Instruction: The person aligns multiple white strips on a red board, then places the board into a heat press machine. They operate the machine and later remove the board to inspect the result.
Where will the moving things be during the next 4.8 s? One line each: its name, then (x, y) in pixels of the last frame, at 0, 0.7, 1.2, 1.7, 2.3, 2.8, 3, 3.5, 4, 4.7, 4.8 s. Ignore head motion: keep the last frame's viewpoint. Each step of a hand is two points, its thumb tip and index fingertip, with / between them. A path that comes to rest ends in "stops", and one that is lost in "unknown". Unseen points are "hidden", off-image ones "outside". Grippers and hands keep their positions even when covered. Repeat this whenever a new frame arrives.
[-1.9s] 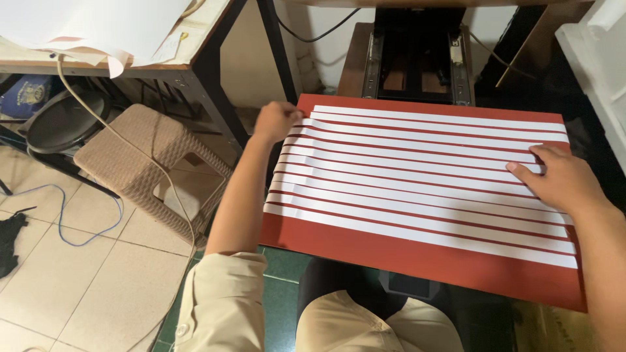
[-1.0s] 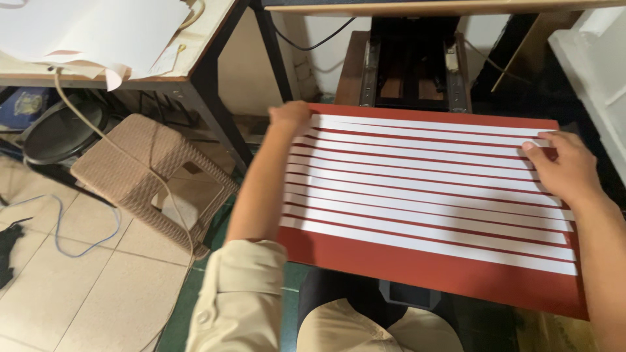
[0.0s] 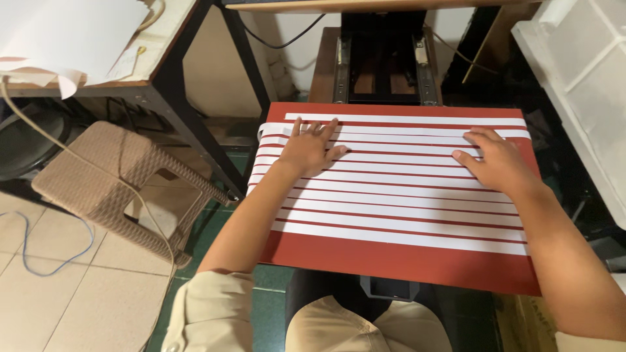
left hand: (344, 147)/(332, 118) (263, 117)/(255, 125) (239, 108)/(227, 113) (372, 150)/(379, 125) (365, 148)/(362, 135) (242, 162)/(243, 154) (228, 186)/(228, 178) (242, 182)/(241, 174) (282, 118)/(265, 117) (287, 118)/(287, 109) (306, 133)/(311, 112)
right hand: (457, 155)/(469, 135) (448, 153)/(461, 132) (451, 151)/(460, 132) (432, 158)/(440, 138) (476, 143)/(484, 144) (489, 142)/(493, 149) (501, 145)/(505, 153) (505, 144)/(510, 150) (518, 135)/(517, 137) (500, 145)/(500, 140) (497, 147)/(497, 141)

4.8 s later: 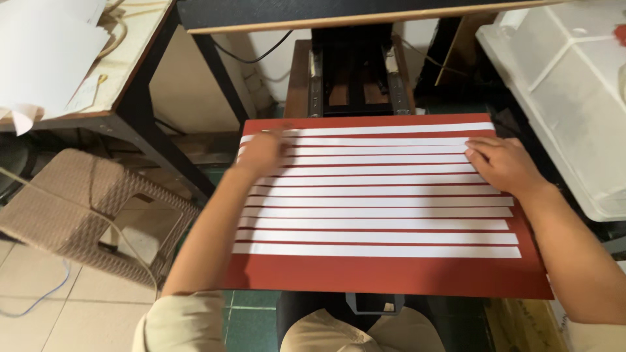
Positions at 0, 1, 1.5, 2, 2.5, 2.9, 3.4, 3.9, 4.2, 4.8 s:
long white strip: (365, 142) (352, 141) (355, 142) (358, 141) (350, 140) stops
long white strip: (379, 130) (379, 130) (379, 130) (379, 130) (375, 129) (384, 127) (371, 126) (368, 128) (364, 130) (355, 130)
left hand: (282, 149)/(286, 127) (255, 133)/(248, 136) (249, 137)/(241, 136) (262, 124)/(262, 119) (259, 121)/(260, 125) (279, 129)/(281, 128) (336, 146)/(323, 121) (331, 133)/(329, 122) (327, 141)/(316, 130) (301, 143)/(295, 123)
right hand: (469, 151)/(469, 144) (456, 143)/(455, 139) (469, 134)/(458, 135) (467, 138)/(457, 135) (502, 121)/(488, 123) (453, 139)/(455, 124) (438, 132)/(439, 122) (412, 139)/(416, 125) (420, 140)/(422, 122) (442, 141)/(442, 122)

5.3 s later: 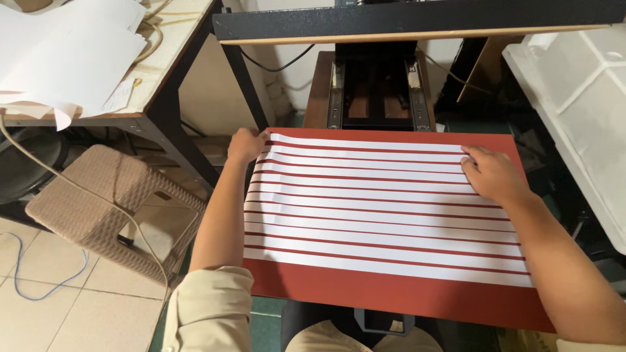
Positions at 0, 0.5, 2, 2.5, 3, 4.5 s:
left hand: (272, 125)/(264, 128) (274, 136)/(261, 140) (270, 130)/(260, 127) (282, 196)/(277, 184) (404, 333)/(400, 323) (411, 315)/(402, 309)
right hand: (464, 159)/(463, 146) (470, 160)/(468, 151) (470, 154)/(472, 145) (479, 189)/(479, 182) (468, 240)/(468, 229) (443, 222)/(441, 212)

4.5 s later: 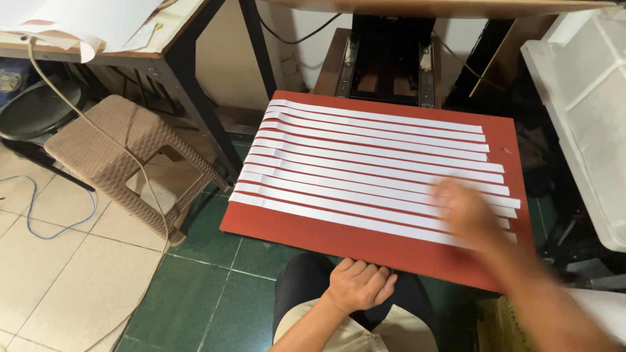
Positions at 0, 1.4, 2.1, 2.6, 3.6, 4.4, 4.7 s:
red press board: (381, 180) (391, 100) (392, 98) (391, 95) (395, 19) stops
black heat press lid with lever handle: (411, 6) (411, 6) (411, 6) (411, 6) (411, 6) outside (395, 39)
left hand: (392, 273)/(385, 267) (395, 173)/(398, 158) (388, 168)/(394, 161) (388, 172)/(390, 164) (387, 18)/outside outside (432, 43)/(417, 42)
right hand: (435, 196)/(435, 187) (407, 198)/(413, 181) (399, 159)/(400, 156) (391, 172)/(396, 177) (446, 31)/(462, 8) outside (450, 21)/(437, 18)

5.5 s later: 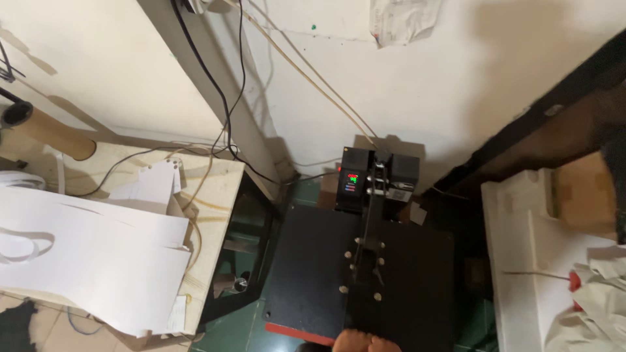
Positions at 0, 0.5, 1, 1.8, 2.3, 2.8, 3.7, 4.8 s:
left hand: (377, 345)/(374, 339) (379, 327)/(377, 320) (375, 317)/(372, 306) outside outside outside outside outside
right hand: (365, 336)/(365, 336) (387, 337)/(390, 335) unknown

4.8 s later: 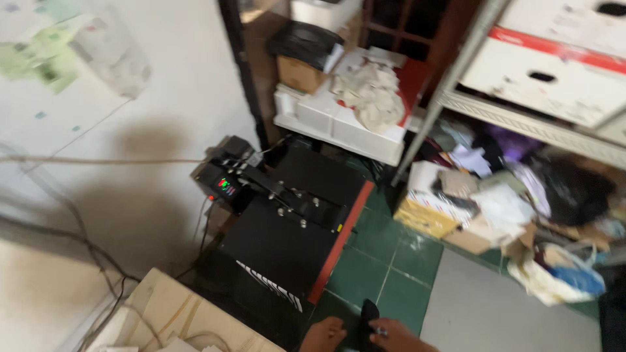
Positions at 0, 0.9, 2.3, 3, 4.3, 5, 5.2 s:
left hand: (345, 329)/(341, 321) (365, 289)/(358, 285) (322, 221)/(317, 223) (319, 257)/(306, 267) (359, 298)/(361, 311) (350, 345)/(353, 350) (328, 335)/(329, 341)
right hand: (367, 336)/(364, 322) (391, 274)/(385, 258) (372, 197)/(368, 191) (316, 235)/(298, 237) (392, 296)/(374, 310) (322, 277)/(300, 277) (309, 290)/(290, 295)

